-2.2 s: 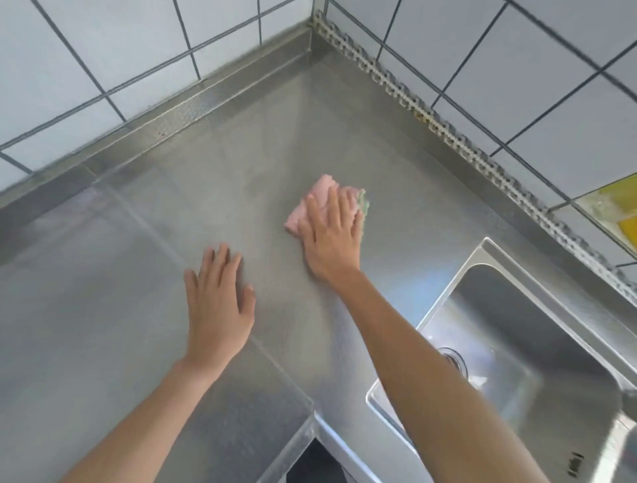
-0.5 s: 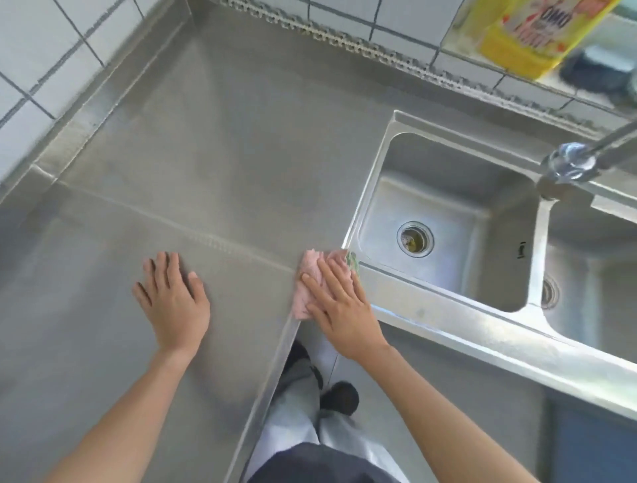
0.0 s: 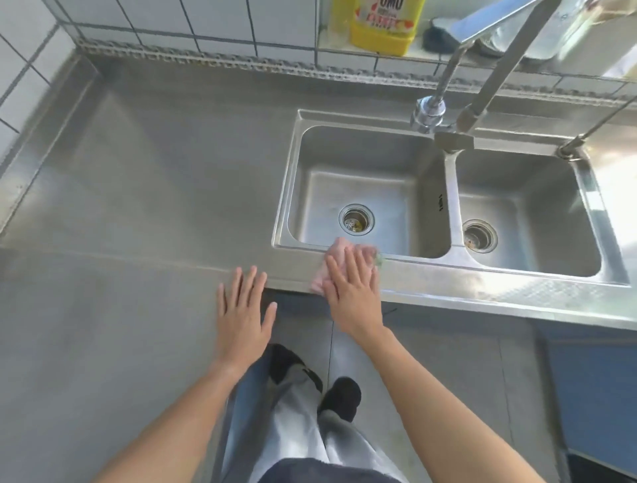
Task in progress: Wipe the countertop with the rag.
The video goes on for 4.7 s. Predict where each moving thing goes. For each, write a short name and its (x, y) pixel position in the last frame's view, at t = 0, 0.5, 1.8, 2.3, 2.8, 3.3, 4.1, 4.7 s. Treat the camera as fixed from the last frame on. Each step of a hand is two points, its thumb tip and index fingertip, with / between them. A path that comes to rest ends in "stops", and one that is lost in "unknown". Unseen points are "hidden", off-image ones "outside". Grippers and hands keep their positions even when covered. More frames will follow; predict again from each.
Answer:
pink rag with green patch: (345, 264) (444, 275) (560, 283) (626, 303) (596, 300) outside outside outside
left hand: (271, 303)/(260, 275) (346, 280)/(349, 260) (464, 289)/(471, 269) (549, 280)/(524, 260) (551, 282)/(521, 267) (576, 275)/(551, 258) (629, 267)/(606, 239) (632, 238)/(598, 224)
right hand: (330, 279)/(332, 254) (438, 290)/(440, 267) (545, 292)/(550, 272) (617, 317)/(614, 291) (590, 319)/(583, 293) outside outside outside

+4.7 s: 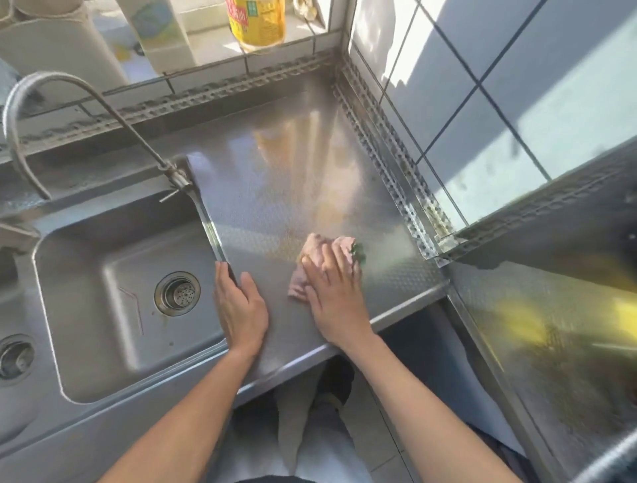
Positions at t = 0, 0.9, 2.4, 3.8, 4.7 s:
pink rag with green patch: (324, 263) (342, 233) (355, 189) (333, 145) (262, 117)
left hand: (243, 274)/(222, 264) (242, 273)/(221, 261) (243, 271)/(222, 260) (229, 214)/(199, 219) (231, 214)/(199, 219)
right hand: (312, 285)/(310, 256) (340, 254)/(329, 229) (342, 203)/(345, 180) (324, 159)/(325, 139) (242, 128)/(252, 108)

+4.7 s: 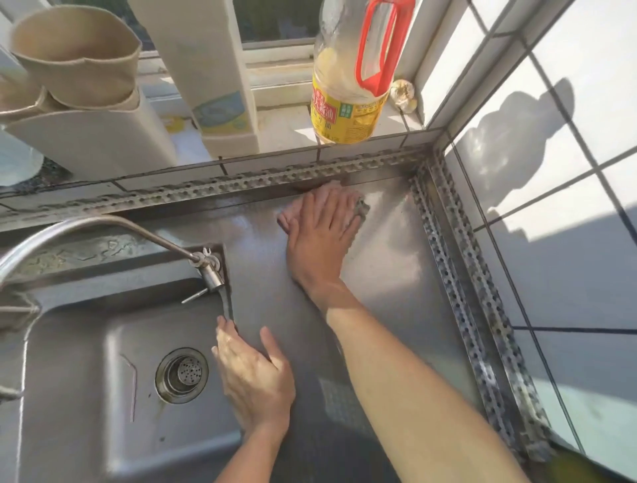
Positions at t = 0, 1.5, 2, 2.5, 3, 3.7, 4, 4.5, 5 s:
pink rag with green patch: (322, 208) (338, 304) (438, 378) (349, 470) outside outside outside outside outside
left hand: (262, 331)/(224, 324) (271, 435)/(245, 394) (270, 466)/(246, 423) (273, 460)/(248, 417) outside outside outside outside/(583, 470) outside/(579, 467)
right hand: (297, 220)/(313, 194) (315, 327)/(320, 291) (418, 400)/(423, 366) outside/(333, 482) outside outside outside outside outside

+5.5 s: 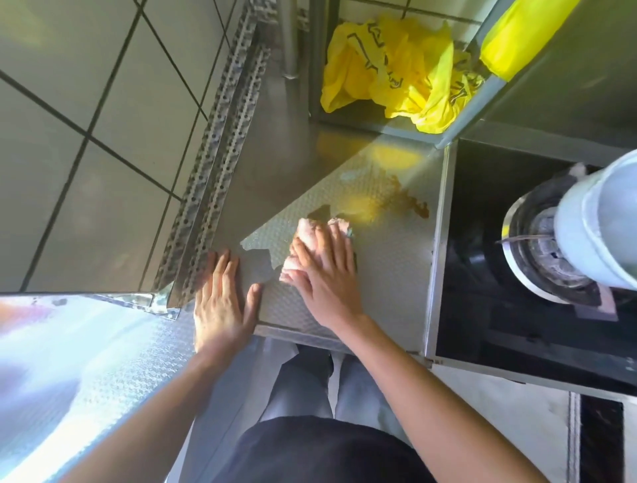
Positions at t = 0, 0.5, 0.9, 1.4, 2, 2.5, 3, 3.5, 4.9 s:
pink rag with green patch: (317, 247) (378, 231) (287, 285) (265, 210) (333, 225) (323, 265) (328, 217) (407, 184) (371, 163)
left hand: (255, 282)/(231, 257) (255, 283)/(233, 260) (246, 287)/(228, 257) (256, 291)/(217, 255) (237, 282)/(228, 261) (238, 282)/(230, 261) (259, 252)/(235, 239) (262, 252)/(232, 238) (261, 252)/(229, 238)
right hand: (298, 270)/(302, 242) (353, 247)/(364, 223) (281, 317)/(270, 286) (242, 238)/(246, 206) (318, 248)/(322, 220) (317, 296)/(309, 261) (308, 246)/(310, 218) (387, 199)/(399, 176) (366, 183)/(357, 163)

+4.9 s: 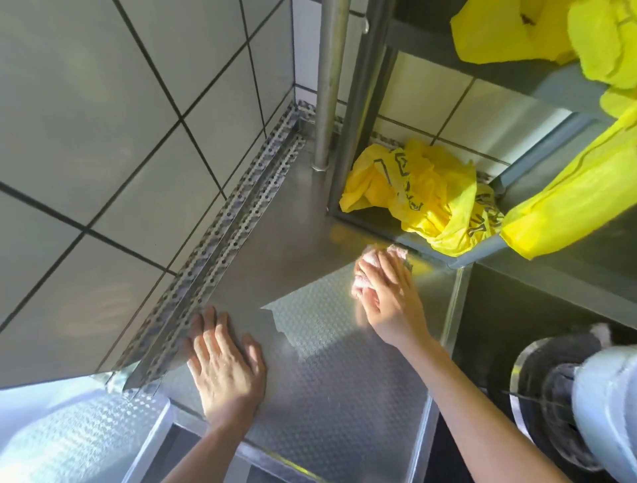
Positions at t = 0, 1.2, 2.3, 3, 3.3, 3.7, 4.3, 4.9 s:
pink rag with green patch: (379, 270) (272, 274) (397, 285) (328, 400) (363, 392) (248, 425) (342, 474) outside
left hand: (244, 341)/(216, 317) (244, 339)/(216, 316) (244, 341)/(219, 318) (206, 397)/(194, 365) (206, 398)/(196, 365) (175, 438)/(178, 398) (163, 472)/(172, 441) outside
right hand: (371, 290)/(366, 266) (267, 295)/(252, 277) (375, 296)/(387, 275) (313, 430)/(312, 386) (331, 402)/(348, 369) (234, 458)/(229, 419) outside/(336, 468) outside

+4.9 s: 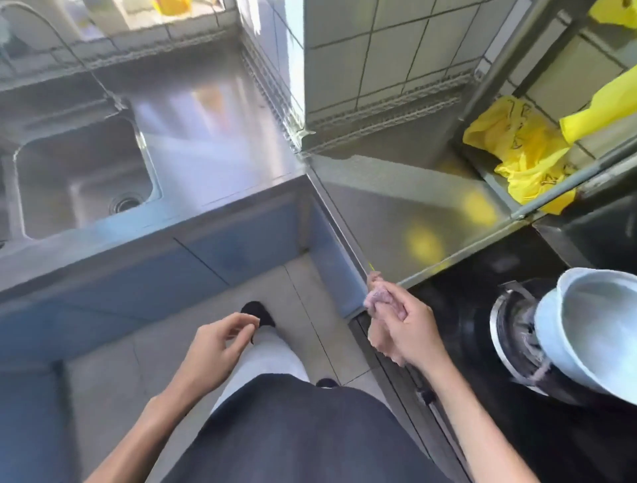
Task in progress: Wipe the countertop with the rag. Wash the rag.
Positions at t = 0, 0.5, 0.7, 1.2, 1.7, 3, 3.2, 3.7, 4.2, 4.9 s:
pink rag with green patch: (383, 315) (261, 416) (160, 478) outside outside outside outside outside outside outside
left hand: (251, 328)/(261, 327) outside outside outside outside outside outside outside outside outside
right hand: (379, 305)/(370, 289) (247, 413)/(238, 394) (146, 476)/(133, 457) outside outside outside outside outside outside outside

